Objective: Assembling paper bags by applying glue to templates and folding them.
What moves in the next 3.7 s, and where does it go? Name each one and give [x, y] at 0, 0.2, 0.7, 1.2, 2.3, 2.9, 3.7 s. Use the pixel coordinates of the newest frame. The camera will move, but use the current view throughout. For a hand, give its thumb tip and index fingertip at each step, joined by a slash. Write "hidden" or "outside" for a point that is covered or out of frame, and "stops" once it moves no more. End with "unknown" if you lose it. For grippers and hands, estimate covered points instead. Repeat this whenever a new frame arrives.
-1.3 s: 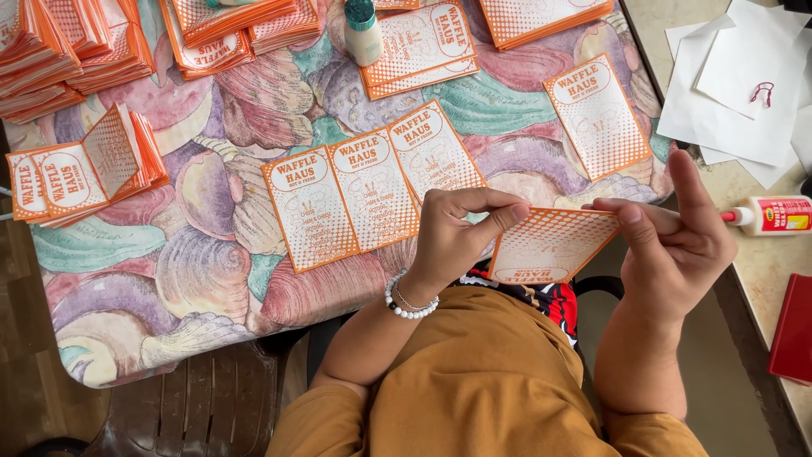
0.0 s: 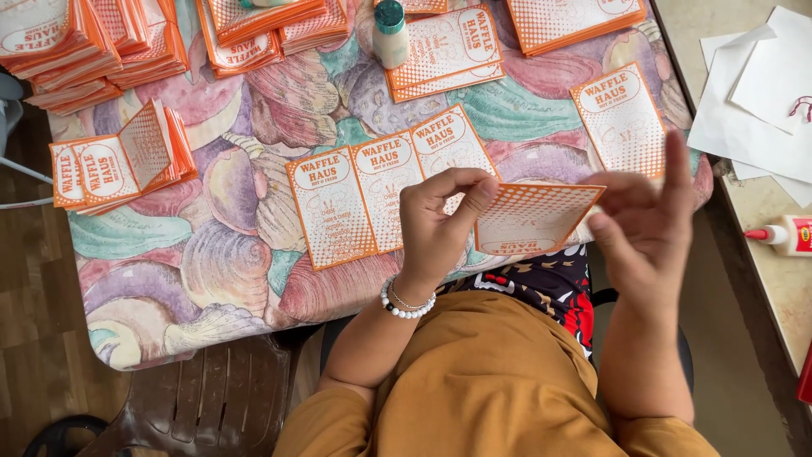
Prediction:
orange and white Waffle Haus paper bag: [534, 217] [531, 218] [579, 219] [572, 216] [573, 233] [571, 221] [558, 200]
right hand: [596, 214]/[687, 139] [578, 210]/[671, 137] [648, 212]/[760, 149] [654, 206]/[734, 163] [656, 213]/[750, 162] [653, 211]/[740, 155] [581, 204]/[611, 164]

